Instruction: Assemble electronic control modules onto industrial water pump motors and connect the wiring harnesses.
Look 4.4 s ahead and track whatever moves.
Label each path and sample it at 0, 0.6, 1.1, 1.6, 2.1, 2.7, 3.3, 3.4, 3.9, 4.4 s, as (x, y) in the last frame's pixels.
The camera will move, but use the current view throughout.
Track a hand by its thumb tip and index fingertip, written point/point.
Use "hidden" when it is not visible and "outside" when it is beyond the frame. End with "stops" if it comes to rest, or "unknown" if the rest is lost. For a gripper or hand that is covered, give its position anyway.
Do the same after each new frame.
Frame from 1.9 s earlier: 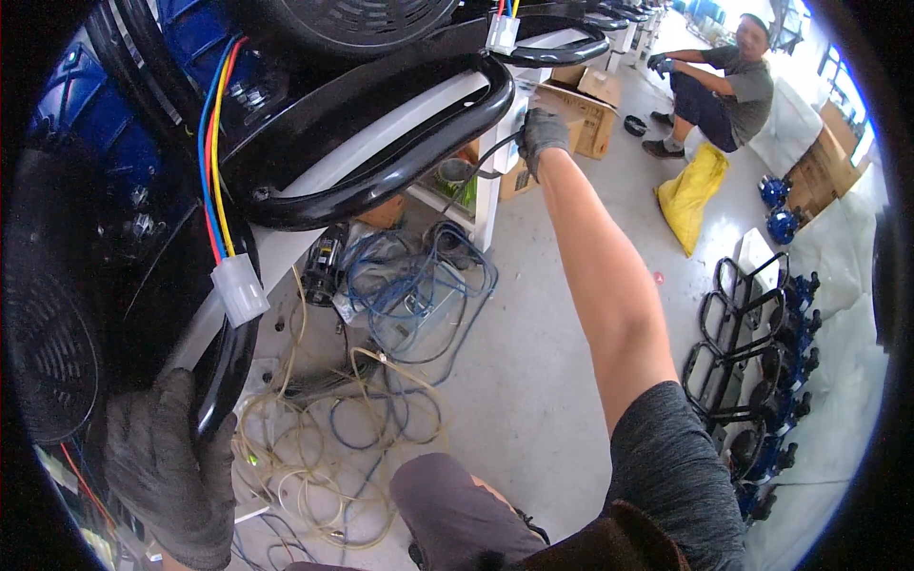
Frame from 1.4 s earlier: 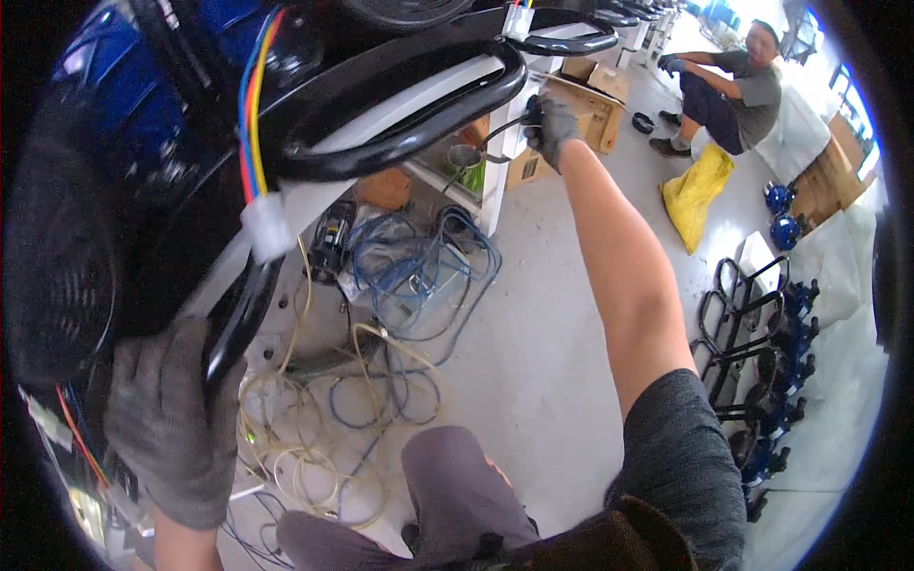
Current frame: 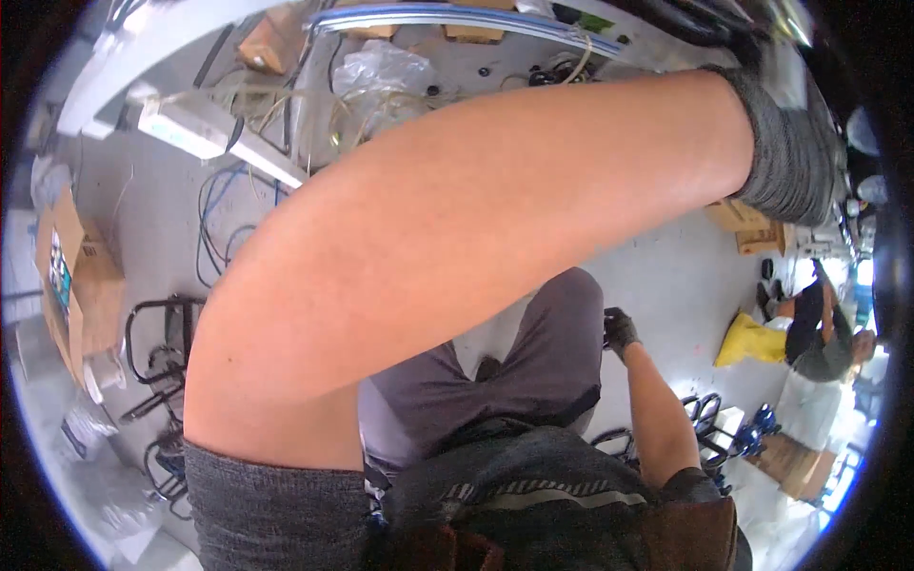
blue test lead with black socket connector: hidden (253, 256) (253, 256) (253, 256) (253, 256) (383, 211) (380, 191) (367, 210) (278, 354) (262, 287)
loose black power cord: hidden (207, 242) (207, 242) (207, 242) (207, 242) (246, 249) (270, 296) (224, 336) (114, 483) (73, 391)
left hand: (786, 170)/(803, 162) (357, 303)/(365, 301) (353, 413)/(358, 409) (337, 347)/(337, 335) (277, 270)/(273, 258) (352, 257)/(357, 229) (291, 319)/(281, 294) (240, 367)/(227, 348) (181, 470)/(181, 438) (114, 365)/(139, 387)
right hand: (604, 317)/(600, 312) (604, 184)/(612, 174) (601, 189)/(595, 173) (601, 177)/(599, 168) (646, 265)/(643, 255) (408, 256)/(394, 239) (337, 205)/(335, 233) (308, 230)/(307, 264) (176, 399)/(208, 428) (146, 301)/(165, 335)

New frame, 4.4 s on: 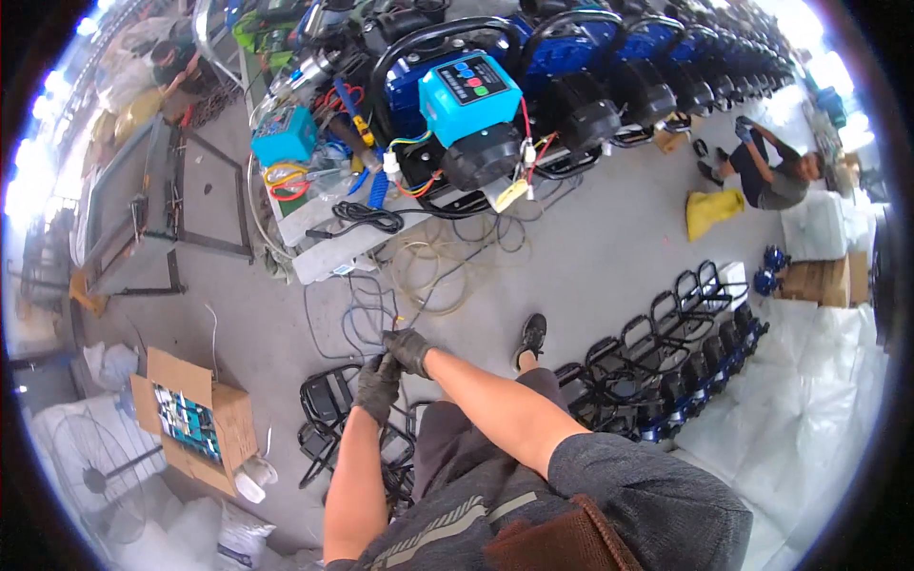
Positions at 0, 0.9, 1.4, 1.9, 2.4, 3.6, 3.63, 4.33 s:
blue test lead with black socket connector: (396, 324) (392, 332) (369, 342) (371, 345) (359, 333) (388, 338) (388, 338) (342, 314)
loose black power cord: (380, 368) (379, 371) (364, 386) (393, 377) (421, 349) hidden hidden (421, 337)
left hand: (390, 353)/(398, 361) (393, 367)/(383, 364) (372, 381)/(366, 377) (410, 346)/(399, 341) (457, 303)/(445, 306) (474, 278)/(461, 285) (475, 278)/(462, 285) (463, 266)/(443, 273)
right hand: (377, 335)/(383, 350) (372, 341)/(382, 362) (364, 367)/(367, 368) (585, 310)/(575, 315) (597, 216)/(594, 210) (551, 174)/(548, 165) (554, 174)/(552, 165) (630, 296)/(626, 291)

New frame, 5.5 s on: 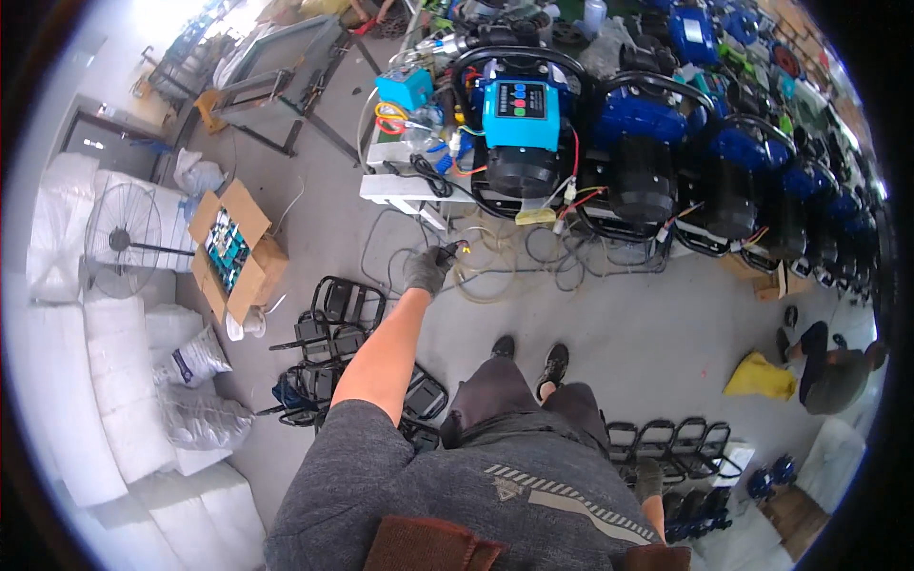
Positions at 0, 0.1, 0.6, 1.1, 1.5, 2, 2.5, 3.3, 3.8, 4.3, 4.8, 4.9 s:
blue test lead with black socket connector: (457, 248) (456, 248) (454, 283) (429, 272) (420, 266) (386, 279) (374, 293) (350, 287) (346, 271) (390, 262) (374, 230) (364, 242)
loose black power cord: (426, 243) (422, 246) (416, 275) (357, 286) (352, 268) (332, 262) (294, 254) (286, 228) (269, 226) (294, 224) (315, 207) (315, 207)
left hand: (446, 262)/(442, 253) (450, 262)/(444, 252) (455, 304)/(444, 290) (422, 299)/(420, 293) (412, 292)/(407, 278) (388, 302)/(391, 283) (357, 310)/(369, 285) (316, 295)/(332, 278) (312, 283)/(328, 263) (264, 168)/(269, 152) (352, 236)/(385, 237) (362, 252)/(376, 247)
right hand: (636, 467)/(636, 457) (644, 453)/(644, 445) (479, 299)/(468, 305) (410, 269)/(418, 301) (407, 260)/(408, 288) (386, 299)/(388, 268) (372, 320)/(372, 294) (339, 309)/(347, 281) (336, 295)/(341, 267) (375, 275)/(388, 250) (361, 230)/(375, 219) (378, 232)/(389, 219)

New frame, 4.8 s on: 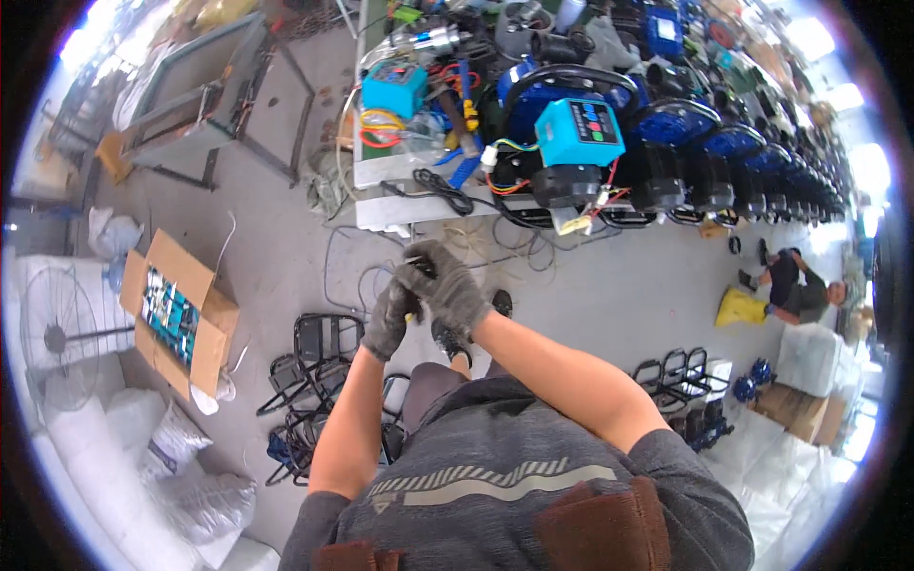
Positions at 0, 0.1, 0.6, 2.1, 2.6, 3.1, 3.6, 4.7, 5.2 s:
blue test lead with black socket connector: (417, 271) (399, 286) (398, 309) (620, 374) (619, 403) (628, 398) (628, 380) (468, 330) (464, 333)
bundled black pump power cord: (443, 191) (443, 191) (439, 229) (660, 374) (670, 417) (666, 436) (656, 426) (532, 292) (521, 289)
left hand: (398, 287)/(421, 274) (408, 301)/(409, 288) (405, 322)/(398, 299) (626, 387)/(638, 350) (624, 412)/(636, 392) (616, 410)/(643, 386) (639, 389)/(635, 375) (492, 329)/(479, 311) (487, 330)/(468, 318)
right hand: (406, 276)/(413, 258) (417, 271)/(421, 253) (465, 253)/(463, 243) (644, 374)/(636, 352) (646, 425)/(651, 397) (649, 422)/(643, 410) (638, 396)/(622, 388) (602, 173)/(596, 140) (603, 167)/(588, 139)

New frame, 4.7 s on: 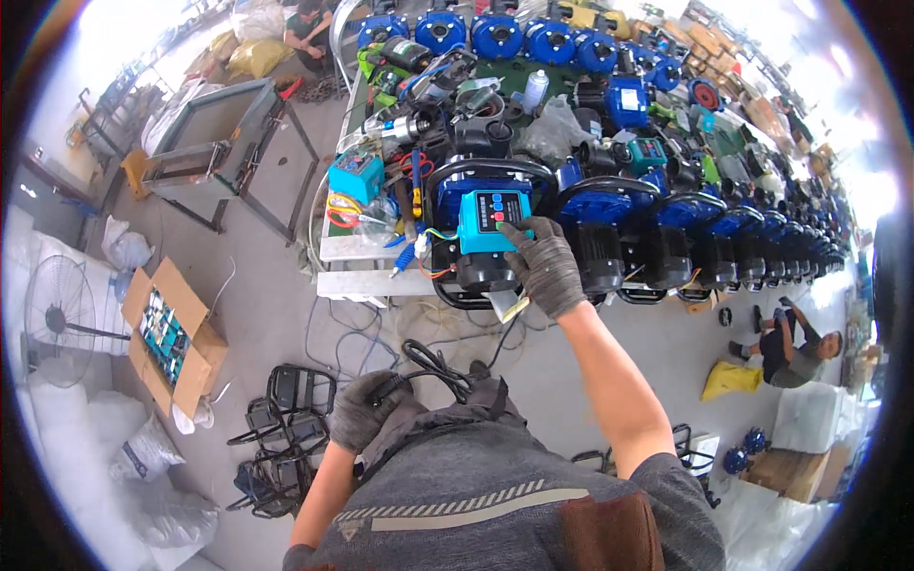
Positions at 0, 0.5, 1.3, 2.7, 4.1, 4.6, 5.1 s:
blue test lead with black socket connector: (380, 393) (376, 395) (369, 390) (368, 393) (356, 376) (351, 374) (349, 371)
bundled black pump power cord: (436, 367) (425, 364) (420, 361) (420, 364) (393, 342) stops
left hand: (401, 395)/(393, 378) (396, 395)/(383, 383) (392, 391)/(380, 377) (391, 393)/(378, 379) (370, 375)/(363, 361) stops
right hand: (517, 259)/(507, 228) (521, 253)/(501, 227) (524, 253)/(501, 226) (518, 245)/(510, 218) (488, 201)/(529, 191) (491, 198)/(527, 190) (485, 197)/(520, 186)

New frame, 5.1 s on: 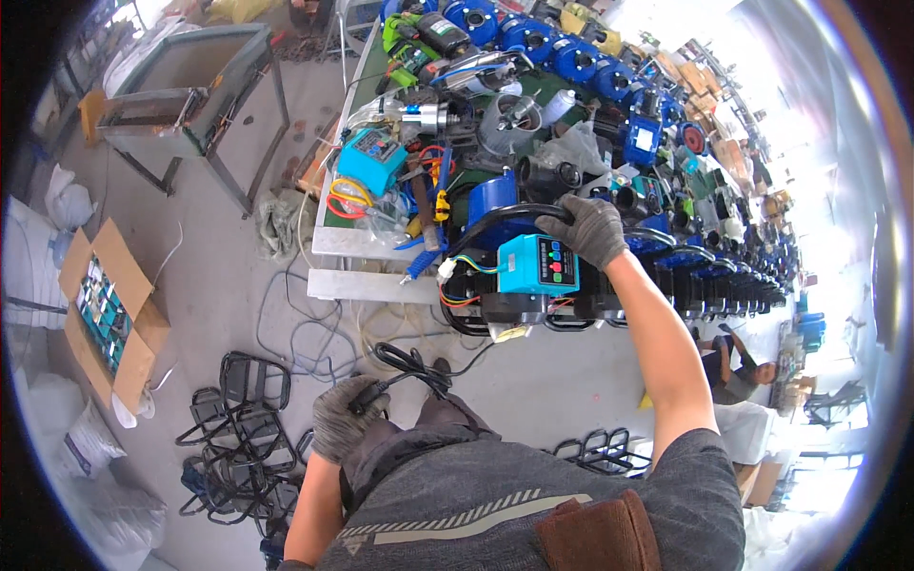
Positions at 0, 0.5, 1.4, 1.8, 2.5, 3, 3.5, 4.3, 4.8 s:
blue test lead with black socket connector: (366, 397) (380, 398) (390, 404) (389, 407) (391, 409) (394, 408) (396, 411) (447, 401) (536, 409)
bundled black pump power cord: (411, 367) (430, 366) (439, 371) (438, 373) (441, 377) (444, 377) (447, 380) (501, 397) (572, 392)
left hand: (386, 402)/(374, 384) (401, 400)/(388, 385) (414, 407)/(399, 389) (411, 410)/(397, 392) (415, 411)/(399, 394) (418, 410)/(402, 392) (418, 413)/(405, 395) (461, 416)/(452, 386) (544, 435)/(543, 400)
right hand: (538, 225)/(567, 218) (541, 229)/(559, 211) (544, 225)/(558, 205) (545, 226)/(555, 203) (559, 256)/(556, 193) (552, 263)/(560, 191) (556, 256)/(556, 190) (483, 408)/(480, 390) (562, 427)/(555, 400)

